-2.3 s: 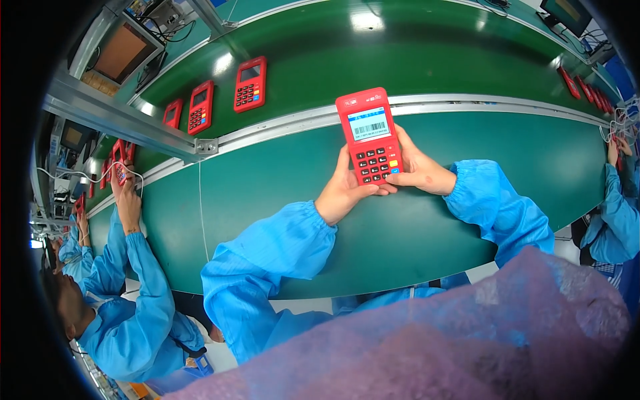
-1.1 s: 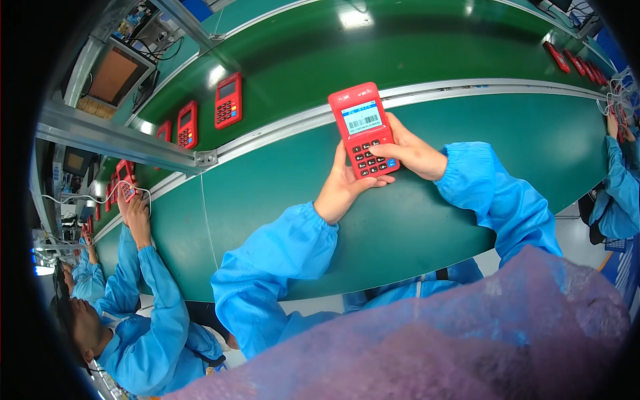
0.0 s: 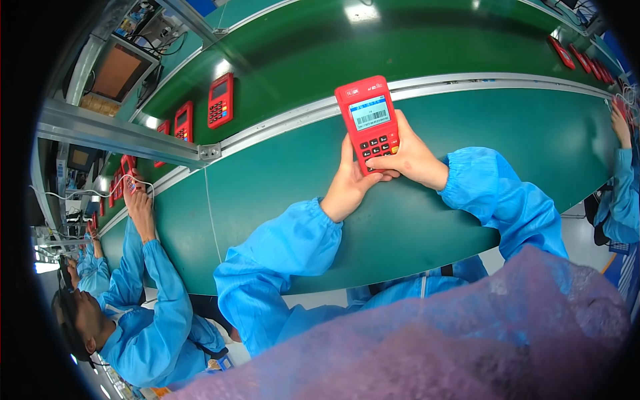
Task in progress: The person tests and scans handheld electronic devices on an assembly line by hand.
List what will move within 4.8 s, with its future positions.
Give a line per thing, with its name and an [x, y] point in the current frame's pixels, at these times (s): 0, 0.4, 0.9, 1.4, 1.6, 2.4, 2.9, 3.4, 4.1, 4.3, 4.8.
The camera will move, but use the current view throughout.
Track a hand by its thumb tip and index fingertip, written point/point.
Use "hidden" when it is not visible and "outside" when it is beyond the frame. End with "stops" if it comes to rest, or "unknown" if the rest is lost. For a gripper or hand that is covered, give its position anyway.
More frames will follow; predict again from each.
red handheld payment terminal: [369, 126] [367, 123] [373, 122] [354, 66] [333, 66] [263, 82] stops
left hand: [383, 175]/[360, 124] [379, 171]/[357, 120] [389, 170]/[362, 118] [407, 161]/[405, 142] [411, 163]/[419, 158] [414, 162]/[420, 169] [427, 215]/[423, 222] [413, 189]/[414, 206] [375, 120]/[378, 129] [363, 111]/[367, 116] [421, 148]/[424, 140]
right hand: [367, 164]/[371, 117] [381, 163]/[371, 111] [393, 117]/[377, 103] [369, 44]/[360, 58] [342, 37]/[335, 53] [373, 65]/[374, 71] [424, 128]/[421, 133] [412, 133]/[409, 133] [420, 128]/[414, 125] [418, 122]/[416, 121] [421, 102]/[418, 102]

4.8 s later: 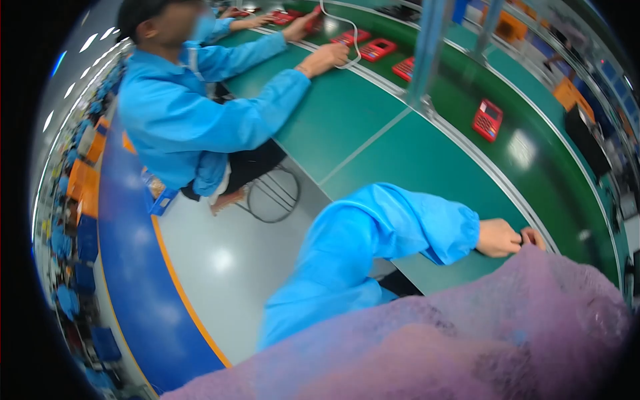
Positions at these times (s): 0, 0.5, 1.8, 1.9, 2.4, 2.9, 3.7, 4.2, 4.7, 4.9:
red handheld payment terminal: [601, 294] [601, 294] [595, 277] [586, 250] [544, 284] [539, 281] [516, 265] stops
red handheld payment terminal: [603, 310] [603, 310] [603, 310] [603, 310] [603, 310] [594, 300] [518, 289] [525, 287] stops
left hand: [506, 254]/[513, 252] [510, 227]/[516, 228] [481, 219]/[496, 223] [482, 222]/[500, 221] [494, 281]/[526, 260] [495, 285]/[523, 265] [463, 282]/[503, 243] [480, 289]/[514, 255] [479, 287]/[512, 255] [476, 285]/[508, 254]
right hand: [523, 235]/[522, 234] [510, 247]/[509, 242] [588, 273]/[601, 281] [570, 255]/[590, 252] [587, 286]/[603, 290] [586, 298]/[597, 307] [505, 320]/[542, 286] [495, 311]/[537, 281] stops

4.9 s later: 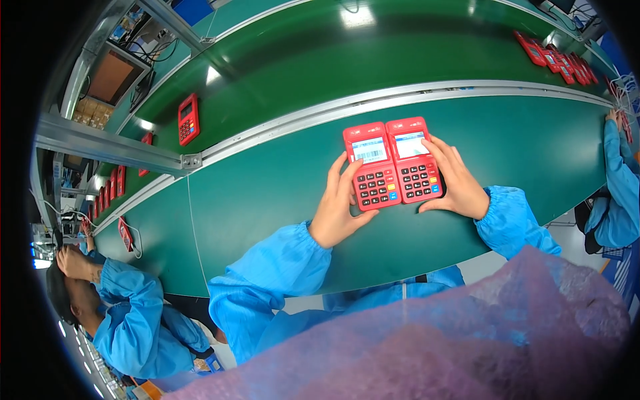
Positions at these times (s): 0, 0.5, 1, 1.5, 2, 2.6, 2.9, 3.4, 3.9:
left hand: [372, 212]/[361, 160] [374, 212]/[364, 160] [373, 210]/[363, 161] [370, 212]/[361, 162] [368, 213]/[358, 161] [367, 217]/[353, 166] [368, 211]/[367, 189] [386, 215]/[385, 182] [386, 206]/[389, 177]

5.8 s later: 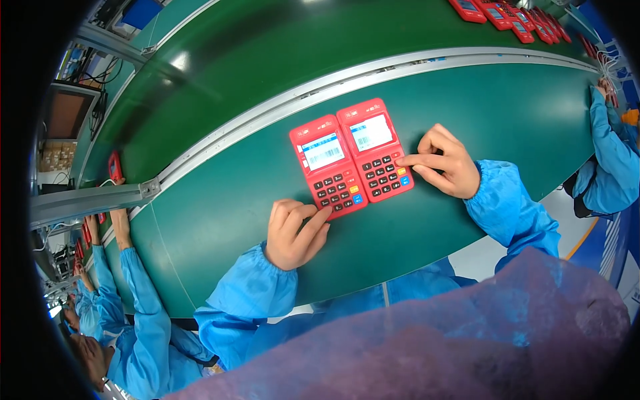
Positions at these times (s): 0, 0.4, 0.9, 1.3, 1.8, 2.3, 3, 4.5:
left hand: [321, 225]/[327, 211] [329, 223]/[325, 215] [326, 225]/[341, 208] [327, 224]/[343, 206] [332, 225]/[330, 198] [331, 219]/[323, 184] [337, 216]/[343, 195] [334, 229]/[341, 211]
right hand: [419, 169]/[402, 163] [422, 173]/[409, 160] [416, 195]/[404, 188] [416, 194]/[404, 185] [405, 184]/[391, 167] [392, 177]/[375, 163] [412, 191]/[398, 178] [418, 195]/[403, 183]

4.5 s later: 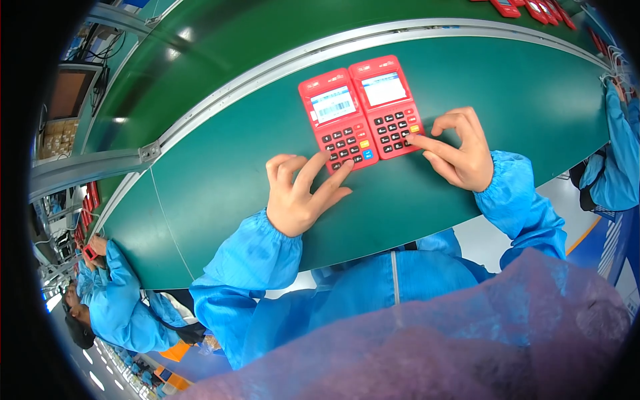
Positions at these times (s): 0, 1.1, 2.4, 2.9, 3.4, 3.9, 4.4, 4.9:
red handheld payment terminal: [338, 121] [299, 85] [185, 44] stops
red handheld payment terminal: [387, 107] [366, 78] [246, 5] stops
red handheld payment terminal: hidden outside outside [329, 136] [358, 130] stops
red handheld payment terminal: hidden outside outside [433, 121] [412, 118] stops
left hand: [339, 187]/[347, 166] [307, 97]/[281, 54] outside [342, 130]/[304, 76] [361, 177]/[341, 105] [360, 190]/[374, 171] [361, 192]/[369, 163] [355, 185]/[347, 147]
right hand: [427, 154]/[413, 138] [367, 88]/[364, 36] outside [446, 146]/[412, 148] [413, 169]/[416, 95] [446, 171]/[438, 156] [440, 166]/[429, 142] [419, 154]/[410, 130]

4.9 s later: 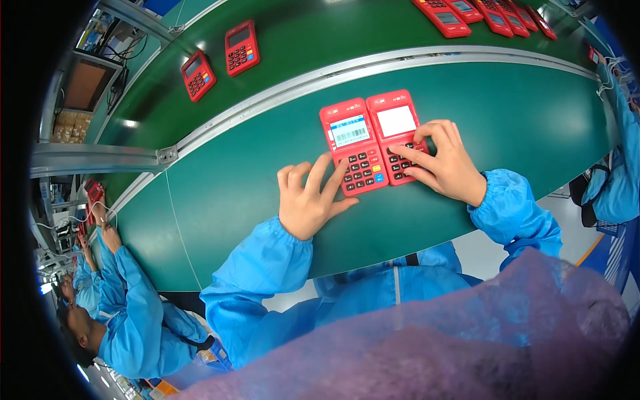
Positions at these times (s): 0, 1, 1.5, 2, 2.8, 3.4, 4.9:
red handheld payment terminal: [354, 147] [354, 147] [354, 147] [354, 147] [345, 137] [242, 38] [232, 57]
red handheld payment terminal: [399, 137] [399, 137] [399, 137] [399, 137] [393, 136] [302, 16] [302, 16]
red handheld payment terminal: [441, 16] [441, 16] [441, 16] [441, 16] [441, 16] [441, 16] [356, 159]
red handheld payment terminal: [463, 8] [463, 8] [463, 8] [463, 8] [463, 8] [421, 4] [423, 143]
left hand: [351, 198]/[344, 164] [355, 195]/[357, 158] [344, 201]/[346, 181] [354, 200]/[363, 182] [352, 145]/[335, 101] [275, 31]/[286, 17] [354, 210]/[331, 139]
right hand: [409, 172]/[400, 150] [423, 161]/[415, 146] [413, 180]/[403, 166] [435, 182]/[425, 168] [382, 139]/[380, 96] outside [452, 190]/[452, 126]

